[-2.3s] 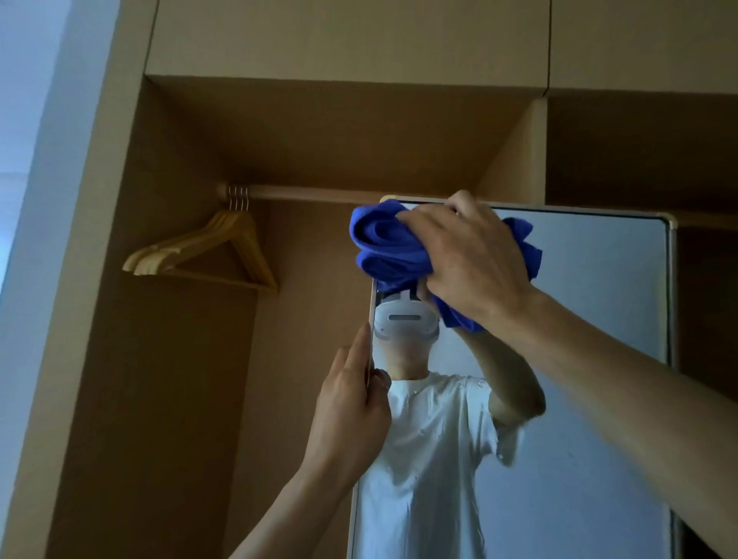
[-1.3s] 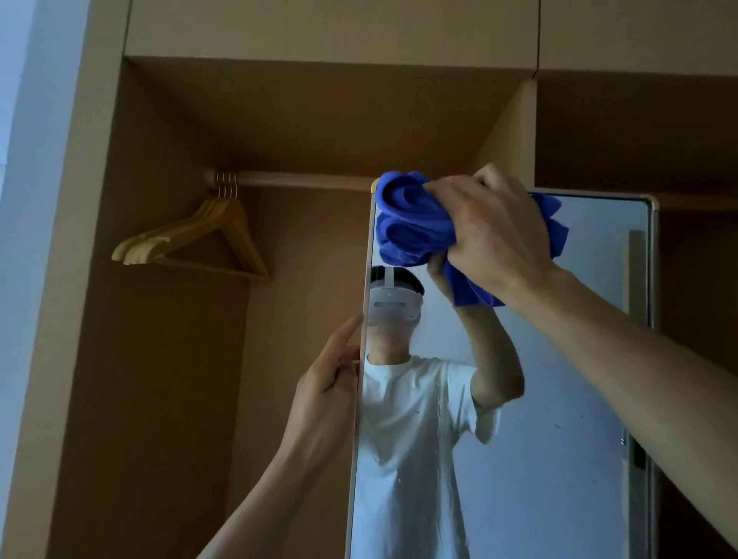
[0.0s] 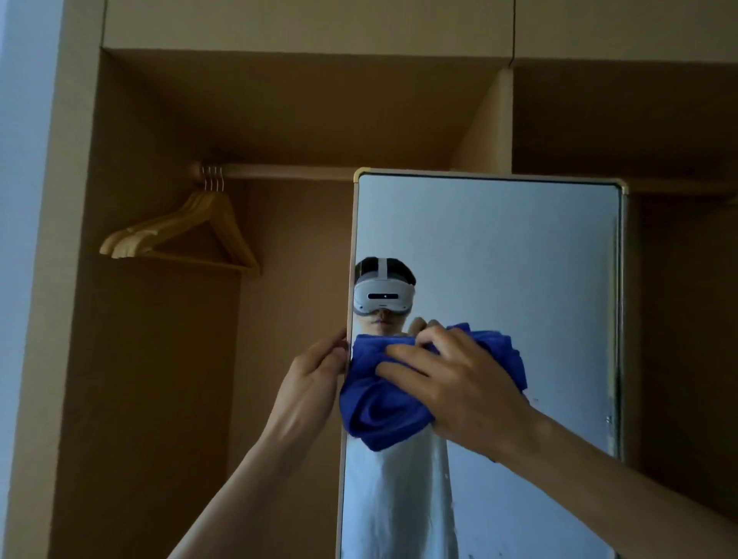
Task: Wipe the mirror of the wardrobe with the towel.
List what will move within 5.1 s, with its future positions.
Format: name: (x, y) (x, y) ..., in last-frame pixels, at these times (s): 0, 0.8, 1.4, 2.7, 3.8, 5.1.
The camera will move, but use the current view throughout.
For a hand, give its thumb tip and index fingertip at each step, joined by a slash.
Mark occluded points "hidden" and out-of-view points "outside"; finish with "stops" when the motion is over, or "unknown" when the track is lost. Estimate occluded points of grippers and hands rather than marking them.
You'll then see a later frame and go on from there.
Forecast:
blue towel: (421, 383) (403, 472) (416, 442) (452, 417) (507, 448) (568, 356)
framed wardrobe mirror: (484, 426) (483, 459) (486, 470) (483, 464) (488, 453) (490, 485)
left hand: (337, 346)/(354, 324) (329, 359)/(358, 362) (327, 385)/(364, 396) (334, 438)/(352, 432) (378, 454)/(346, 430) (405, 488)/(341, 453)
right hand: (419, 383)/(382, 368) (393, 481)/(367, 464) (411, 444)/(386, 420) (459, 413)/(419, 383) (514, 452)/(479, 421) (569, 356)/(536, 326)

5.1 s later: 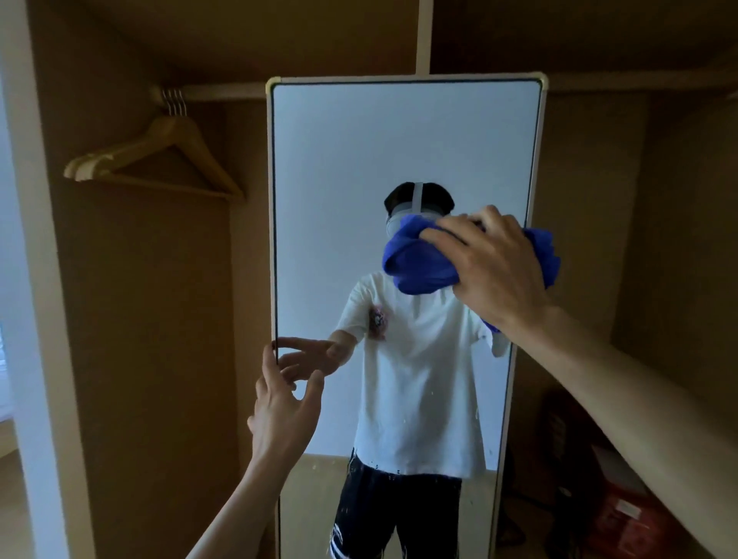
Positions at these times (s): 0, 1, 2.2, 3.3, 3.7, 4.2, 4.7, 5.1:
blue towel: (459, 259) (469, 274) (479, 303) (467, 190) (454, 251) (457, 151) (441, 211) (452, 131)
framed wardrobe mirror: (394, 369) (392, 355) (388, 354) (391, 342) (391, 339) (391, 310) (382, 314) (383, 313)
left hand: (317, 367)/(269, 341) (414, 349)/(409, 303) (427, 387)/(400, 323) (426, 402)/(403, 335) (420, 336)/(397, 282) (427, 350)/(409, 277) (396, 268)/(391, 213) (396, 269)/(395, 225)
right hand: (460, 259)/(433, 232) (470, 285)/(446, 250) (478, 307)/(458, 271) (462, 199)/(450, 157) (454, 255)/(431, 223) (452, 158)/(442, 115) (443, 212)/(428, 175) (449, 132)/(442, 94)

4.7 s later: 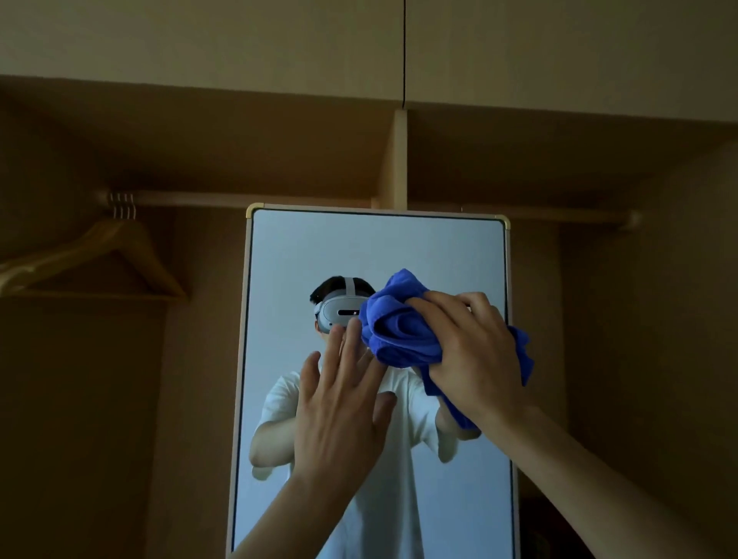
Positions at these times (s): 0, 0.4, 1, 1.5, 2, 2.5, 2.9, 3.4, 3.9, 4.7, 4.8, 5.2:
blue towel: (432, 337) (435, 260) (431, 289) (395, 321) (470, 262) (474, 309) (485, 269) (484, 293) (431, 361) (428, 428) (417, 357) (385, 437)
framed wardrobe mirror: (374, 455) (373, 452) (375, 462) (377, 463) (378, 459) (375, 464) (378, 465) (383, 479) (386, 491) (384, 499) (386, 498) (388, 493)
left hand: (383, 396)/(377, 336) (383, 396)/(380, 346) (386, 394)/(380, 334) (399, 403)/(376, 346) (406, 414)/(380, 338) (420, 419)/(376, 342) (414, 419)/(377, 340) (417, 417)/(381, 338) (403, 435)/(386, 370) outside/(396, 480) outside/(398, 481) outside/(395, 496)
right hand: (435, 338)/(417, 301) (432, 261)/(424, 228) (423, 291)/(409, 258) (396, 328)/(376, 293) (473, 264)/(463, 227) (478, 313)/(463, 276) (488, 271)/(484, 234) (485, 298)/(479, 256) (430, 364)/(406, 329) (428, 420)/(394, 396) (420, 361)/(391, 330) (387, 432)/(353, 420)

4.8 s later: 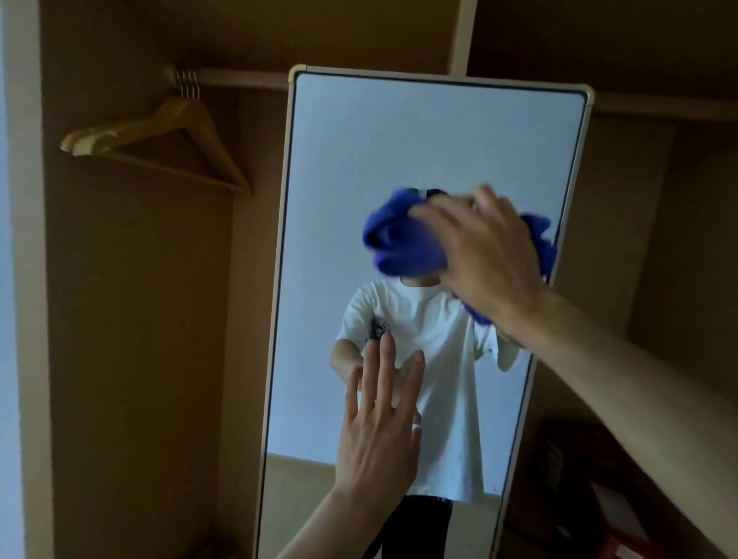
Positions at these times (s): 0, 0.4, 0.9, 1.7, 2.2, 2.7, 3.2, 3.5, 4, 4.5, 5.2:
blue towel: (447, 242) (403, 313) (452, 249) (467, 320) (461, 383) (459, 475) (497, 380) (478, 490) (483, 399) (477, 431) (430, 468)
framed wardrobe mirror: (401, 369) (404, 367) (404, 361) (400, 342) (397, 341) (396, 345) (398, 347) (398, 349) (399, 346) (401, 346) (403, 354)
left hand: (418, 432)/(414, 357) (415, 447)/(409, 369) (410, 494)/(423, 415) (413, 531)/(433, 452) (423, 520)/(429, 453) outside/(417, 480) outside/(427, 482) outside/(414, 480) outside/(430, 481) (423, 558)/(425, 480) outside/(409, 501)
right hand: (449, 246)/(424, 213) (406, 308)/(376, 295) (446, 257)/(427, 220) (467, 321)/(439, 289) (458, 386)/(435, 356) (457, 485)/(432, 456) (494, 377)/(467, 351) (466, 489)/(446, 471) (486, 404)/(458, 373) (481, 440)/(447, 408) (423, 472)/(397, 449)

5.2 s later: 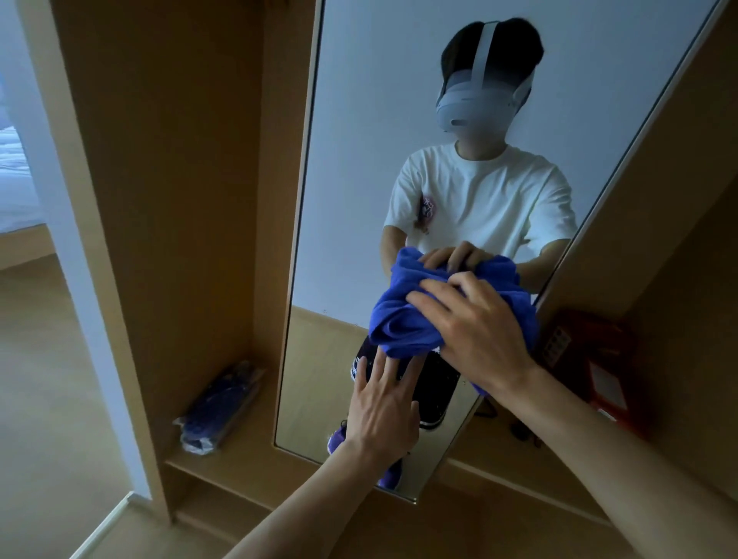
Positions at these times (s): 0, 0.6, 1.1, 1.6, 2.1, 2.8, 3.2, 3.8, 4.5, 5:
blue towel: (446, 309) (412, 335) (394, 268) (365, 284) (356, 326) (360, 282) (369, 296) (381, 311) (337, 312) (323, 320)
framed wardrobe mirror: (438, 207) (440, 210) (434, 217) (445, 218) (452, 222) (441, 223) (440, 213) (438, 212) (444, 211) (432, 207)
left hand: (417, 399)/(419, 337) (414, 406)/(409, 367) (409, 389)/(402, 328) (413, 399)/(405, 339) (406, 396)/(406, 350) (325, 339)/(305, 298) (322, 322)/(303, 277) (291, 341)/(290, 288) (291, 338)/(287, 293) (281, 319)/(282, 296)
right hand: (439, 311)/(417, 290) (403, 345)/(383, 323) (390, 270)/(369, 250) (367, 282)/(341, 268) (343, 330)/(333, 331) (359, 290)/(335, 265) (372, 310)/(344, 283) (372, 321)/(353, 297) (328, 319)/(312, 305) (315, 339)/(297, 313)

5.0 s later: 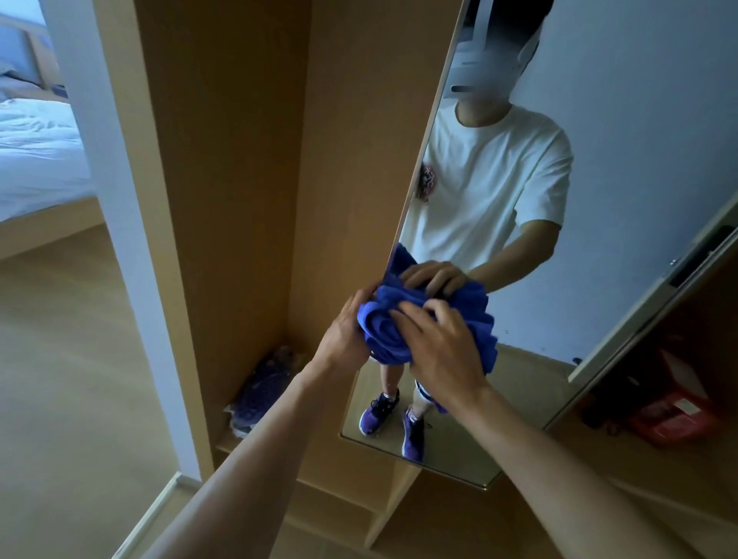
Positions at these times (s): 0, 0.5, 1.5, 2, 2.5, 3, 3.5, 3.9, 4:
blue towel: (424, 317) (441, 269) (431, 305) (479, 176) (438, 284) (448, 280) (440, 324) (430, 324) (421, 343)
framed wardrobe mirror: (559, 196) (558, 203) (550, 213) (571, 206) (570, 206) (558, 209) (552, 213) (542, 213) (538, 215)
left hand: (378, 317)/(375, 291) (352, 329)/(373, 309) (371, 320)/(390, 323) (384, 322)/(383, 305) (363, 316)/(371, 303) (367, 322)/(384, 303) (369, 339)/(381, 307) (358, 340)/(381, 331) (370, 352)/(375, 328)
right hand: (415, 337)/(396, 310) (436, 274)/(415, 248) (419, 313)/(401, 297) (470, 179)/(457, 140) (430, 289)/(409, 268) (436, 283)/(422, 259) (426, 341)/(410, 312) (410, 336)/(404, 311) (401, 358)/(392, 335)

